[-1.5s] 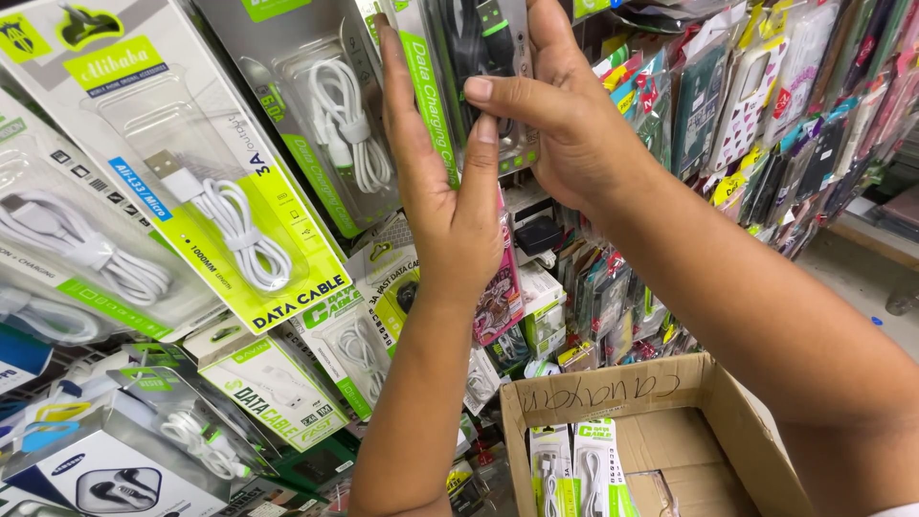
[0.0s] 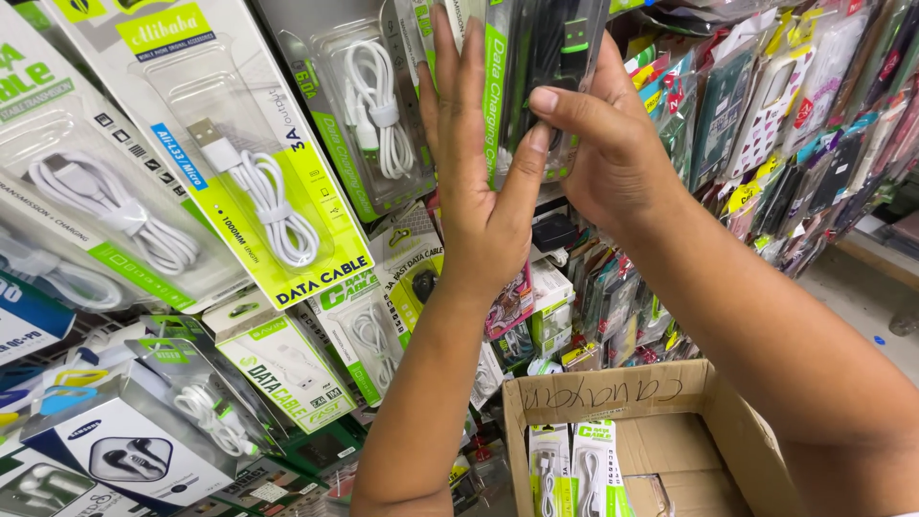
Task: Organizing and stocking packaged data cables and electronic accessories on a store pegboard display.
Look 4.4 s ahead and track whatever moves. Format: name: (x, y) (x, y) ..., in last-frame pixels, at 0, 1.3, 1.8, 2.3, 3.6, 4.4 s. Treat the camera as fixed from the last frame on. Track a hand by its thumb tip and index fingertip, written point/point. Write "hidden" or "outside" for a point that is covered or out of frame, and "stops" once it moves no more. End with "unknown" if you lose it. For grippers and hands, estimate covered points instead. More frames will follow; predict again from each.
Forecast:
bunch of black cable packs: (534, 79) (612, 415) (549, 454) (540, 460) (543, 480) (543, 480)
bunch of white-and-green data cable packs: hidden hidden hidden hidden (413, 87) (493, 93)
left hand: (545, 125)/(476, 46) (613, 479)/(584, 421) (564, 503)/(532, 462) outside/(544, 470) (377, 252)/(386, 215) (386, 235)/(403, 212)
right hand: (542, 103)/(541, 16) (611, 457)/(620, 418) (552, 483)/(557, 464) (563, 496)/(576, 464) (413, 141)/(461, 65) (488, 124)/(516, 32)

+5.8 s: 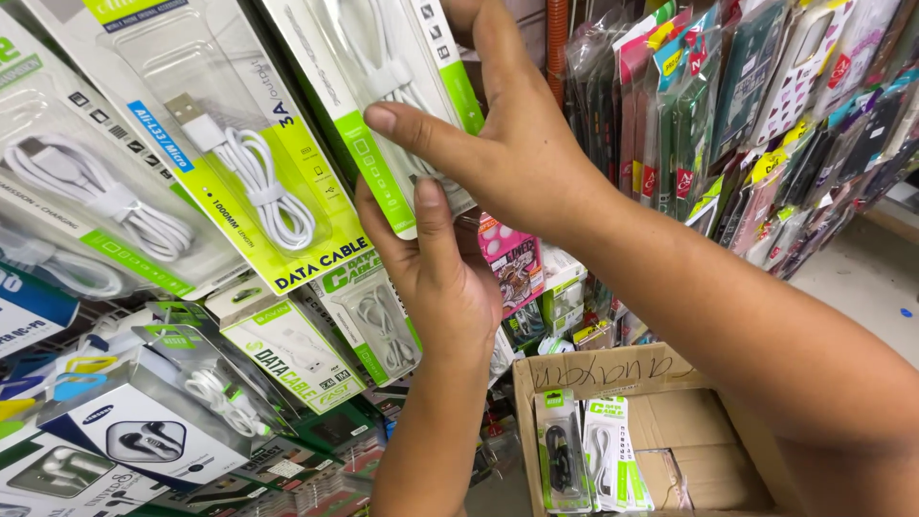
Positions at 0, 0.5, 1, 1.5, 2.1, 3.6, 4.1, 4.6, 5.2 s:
bunch of white-and-green data cable packs: (391, 93) (418, 159) (424, 159) (564, 316) (607, 432) (585, 428) stops
bunch of grey-and-green packs with white cables: hidden hidden hidden hidden hidden (354, 132) (357, 147) (363, 153) (380, 153)
left hand: (418, 194)/(376, 146) (429, 190)/(359, 158) (457, 195)/(362, 148) (600, 411)/(546, 353) (556, 449)/(524, 418) (557, 473)/(542, 443) (555, 473)/(542, 445) (560, 475)/(538, 438) (478, 419)/(499, 323)
right hand: (385, 124)/(431, 19) (396, 115)/(396, 106) (438, 124)/(420, 107) (585, 377)/(595, 299) (606, 446)/(622, 435) (333, 142)/(356, 98) (332, 128)/(344, 123) (335, 133)/(344, 133) (360, 135)/(359, 138)

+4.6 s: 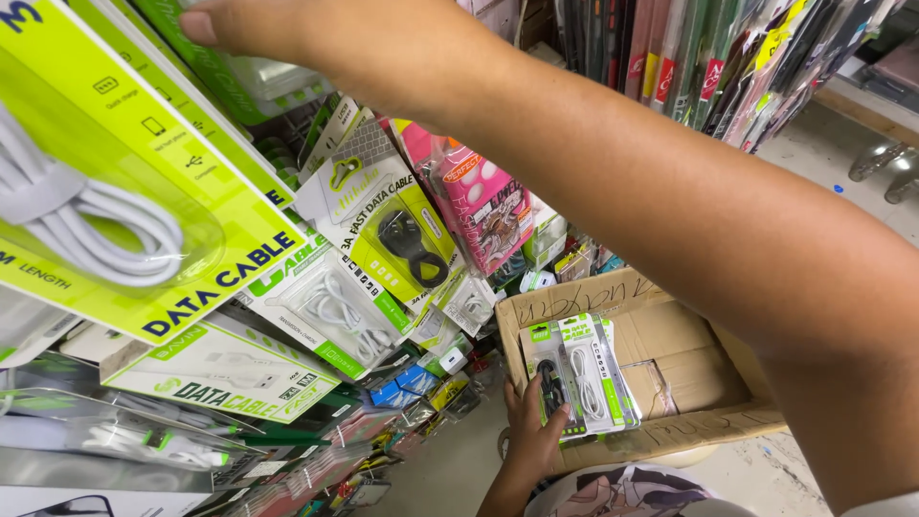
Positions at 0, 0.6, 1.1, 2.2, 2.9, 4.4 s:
bunch of grey-and-green packs with white cables: (266, 60) (293, 59) outside outside (400, 14) outside
left hand: (564, 408)/(535, 375) (514, 431)/(509, 286) (459, 201)/(299, 105) (375, 42)/outside (351, 28)/outside (549, 109)/outside
right hand: (203, 21)/(225, 28) (251, 24)/(254, 37) (226, 3)/outside outside outside (521, 14)/outside

